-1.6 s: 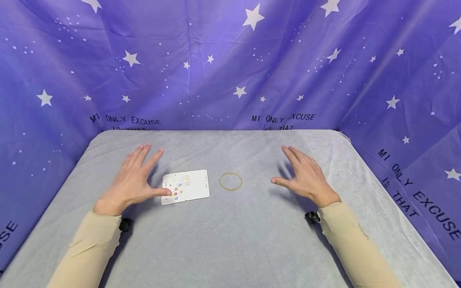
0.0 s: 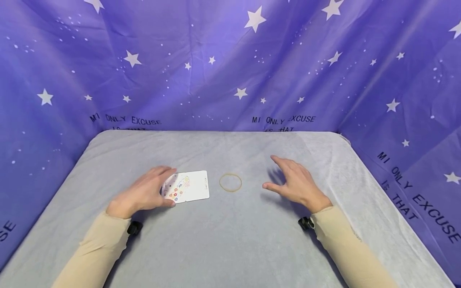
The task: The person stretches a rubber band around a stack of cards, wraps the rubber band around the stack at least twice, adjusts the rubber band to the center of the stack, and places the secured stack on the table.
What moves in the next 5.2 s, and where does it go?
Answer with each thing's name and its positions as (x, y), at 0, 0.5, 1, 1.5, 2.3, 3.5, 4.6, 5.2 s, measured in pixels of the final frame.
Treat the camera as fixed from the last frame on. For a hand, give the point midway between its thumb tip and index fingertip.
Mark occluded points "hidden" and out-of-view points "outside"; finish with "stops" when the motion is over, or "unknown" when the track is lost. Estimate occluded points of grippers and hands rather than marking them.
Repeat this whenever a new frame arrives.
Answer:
right hand: (272, 171) (268, 172) (256, 171) (247, 170) (238, 170) (237, 179) (234, 177) (235, 174)

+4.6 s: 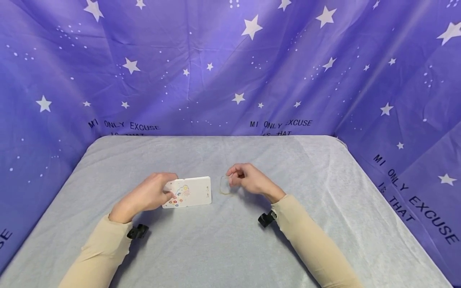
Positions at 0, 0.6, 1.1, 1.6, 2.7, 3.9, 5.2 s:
stack of white illustrated cards: (187, 192) (190, 187) (192, 187) (203, 195) (205, 185) (202, 177) (181, 165)
yellow rubber band: (227, 185) (228, 184) (228, 178) (229, 175) (219, 169) (219, 166) (202, 165)
left hand: (177, 192) (182, 189) (186, 192) (195, 200) (199, 186) (193, 172) (171, 164)
right hand: (233, 181) (233, 178) (234, 173) (233, 169) (226, 176) (223, 175) (216, 193)

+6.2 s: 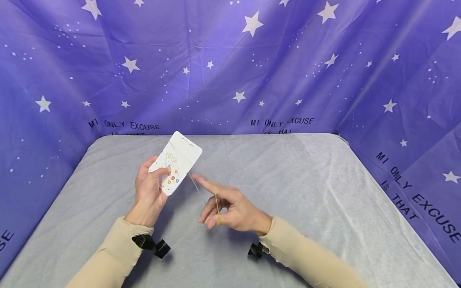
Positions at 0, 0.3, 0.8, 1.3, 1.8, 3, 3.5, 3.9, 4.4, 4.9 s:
stack of white illustrated cards: (176, 163) (182, 166) (179, 161) (193, 170) (207, 182) stops
yellow rubber band: (196, 184) (197, 185) (197, 174) (208, 165) (220, 183) (224, 182) stops
left hand: (166, 164) (171, 167) (165, 162) (179, 174) (193, 191) (202, 188) (203, 187) (202, 187) stops
right hand: (207, 203) (211, 202) (233, 155) (230, 157) (231, 165) (226, 179) (222, 183) stops

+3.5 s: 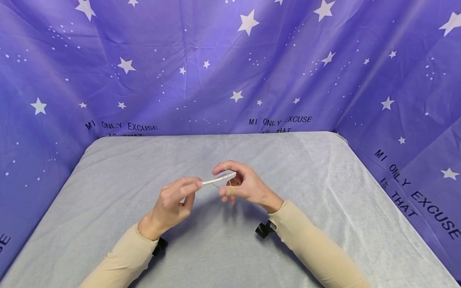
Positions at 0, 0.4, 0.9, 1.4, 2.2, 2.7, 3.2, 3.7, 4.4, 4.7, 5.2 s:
stack of white illustrated cards: (208, 182) (208, 182) (207, 180) (207, 183) (206, 181) (204, 179) (201, 176) (195, 172) (193, 171) stops
yellow rubber band: (221, 181) (221, 180) (221, 179) (222, 181) (221, 179) (220, 177) (217, 174) (211, 166) (208, 164) stops
left hand: (200, 188) (199, 187) (195, 186) (196, 188) (195, 187) (193, 185) (192, 181) (189, 178) (184, 175) (180, 173) (180, 173)
right hand: (220, 183) (218, 185) (219, 184) (221, 185) (223, 182) (229, 175) (231, 174) (229, 175) (229, 171) (228, 171) (221, 174)

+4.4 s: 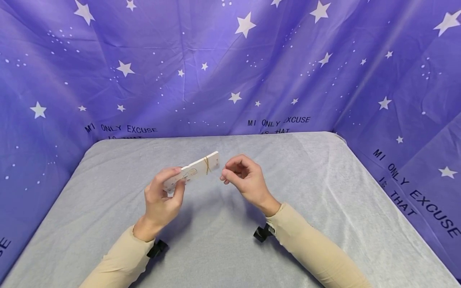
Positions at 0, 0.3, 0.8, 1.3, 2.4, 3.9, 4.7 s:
stack of white illustrated cards: (192, 172) (189, 171) (191, 170) (196, 168) (198, 167) (197, 170) (207, 179)
yellow rubber band: (207, 165) (205, 163) (205, 162) (208, 159) (206, 160) (205, 166) (219, 173)
left hand: (182, 176) (179, 174) (178, 174) (183, 174) (181, 172) (185, 172) (200, 183)

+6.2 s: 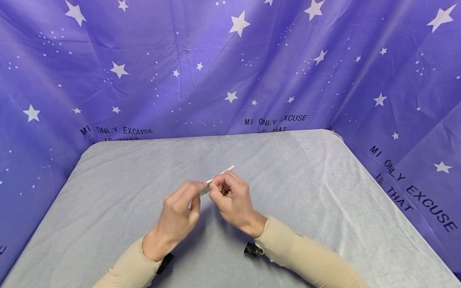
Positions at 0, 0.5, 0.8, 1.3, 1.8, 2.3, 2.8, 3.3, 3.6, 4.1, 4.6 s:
stack of white illustrated cards: (207, 186) (206, 184) (199, 177) (196, 174) (197, 173) (195, 172) (193, 171) (190, 168) (190, 169) (202, 169) (209, 170)
yellow rubber band: (211, 182) (209, 181) (202, 179) (197, 174) (199, 174) (196, 174) (194, 172) (191, 170) (192, 169) (202, 168) (210, 170)
left hand: (203, 190) (201, 187) (192, 180) (185, 175) (185, 175) (182, 175) (180, 173) (176, 172) (176, 172) (185, 174) (193, 179)
right hand: (215, 188) (212, 184) (216, 180) (213, 184) (217, 187) (215, 190) (213, 187) (218, 180) (216, 179) (225, 170) (230, 166)

